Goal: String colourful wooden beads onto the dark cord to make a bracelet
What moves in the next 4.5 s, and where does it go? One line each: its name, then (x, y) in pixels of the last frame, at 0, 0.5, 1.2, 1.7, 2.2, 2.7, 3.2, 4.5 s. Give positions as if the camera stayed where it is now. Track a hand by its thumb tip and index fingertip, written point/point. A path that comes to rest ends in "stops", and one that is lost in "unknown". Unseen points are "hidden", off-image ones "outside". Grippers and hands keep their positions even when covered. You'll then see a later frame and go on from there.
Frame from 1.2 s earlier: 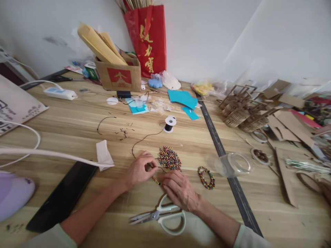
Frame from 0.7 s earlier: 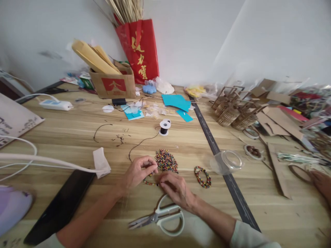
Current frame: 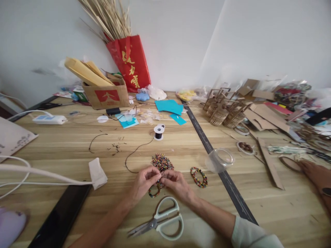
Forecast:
left hand: (163, 176)/(159, 178) (163, 177)/(161, 178) (162, 182)/(159, 183) (160, 182)/(159, 185) (161, 181)/(160, 184) (160, 182)/(158, 185) (161, 180)/(157, 183) (161, 184)/(160, 184)

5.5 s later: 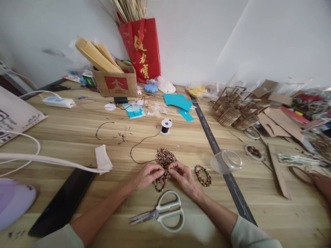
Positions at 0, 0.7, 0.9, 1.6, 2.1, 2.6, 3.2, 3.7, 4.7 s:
right hand: (169, 170)/(168, 172) (167, 173)/(166, 176) (166, 174)/(165, 177) (166, 177)/(163, 179) (164, 181)/(164, 178) (165, 177)/(164, 178) (166, 175)/(165, 175) (166, 175)/(166, 177) (167, 174)/(168, 177)

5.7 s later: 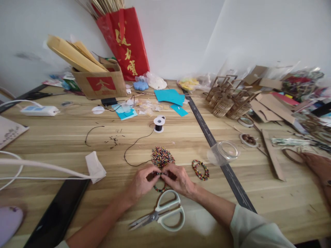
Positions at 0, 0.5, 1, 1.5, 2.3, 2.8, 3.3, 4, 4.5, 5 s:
left hand: (158, 174)/(161, 175) (159, 176)/(161, 176) (161, 177)/(161, 176) (160, 173)/(159, 175) (158, 171)/(157, 175) (161, 173)/(158, 176) (163, 176)/(157, 174) (163, 179)/(159, 174) (162, 174)/(159, 175) (162, 176)/(159, 177)

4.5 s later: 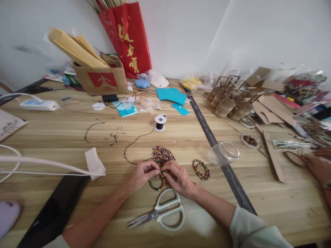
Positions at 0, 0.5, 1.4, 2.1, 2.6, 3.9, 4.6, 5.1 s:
left hand: (163, 173)/(159, 173) (163, 174)/(159, 175) (162, 172)/(159, 176) (163, 175)/(158, 176) (159, 176)/(160, 180) (159, 175)/(158, 178) stops

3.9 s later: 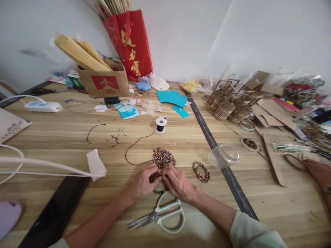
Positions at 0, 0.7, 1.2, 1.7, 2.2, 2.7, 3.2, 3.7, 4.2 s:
right hand: (165, 177)/(162, 179) (164, 177)/(162, 178) (164, 179)/(159, 178) (163, 178)/(160, 177) (162, 173)/(162, 176) (164, 175)/(165, 177) (164, 175)/(165, 177) (164, 171)/(162, 170) (163, 173)/(163, 171)

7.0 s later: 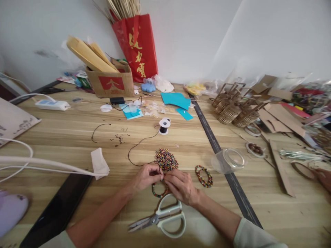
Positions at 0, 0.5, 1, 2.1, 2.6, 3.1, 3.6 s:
right hand: (167, 182)/(163, 181) (168, 183)/(162, 182) (166, 177)/(165, 180) (167, 175)/(167, 180) (167, 178)/(166, 179) stops

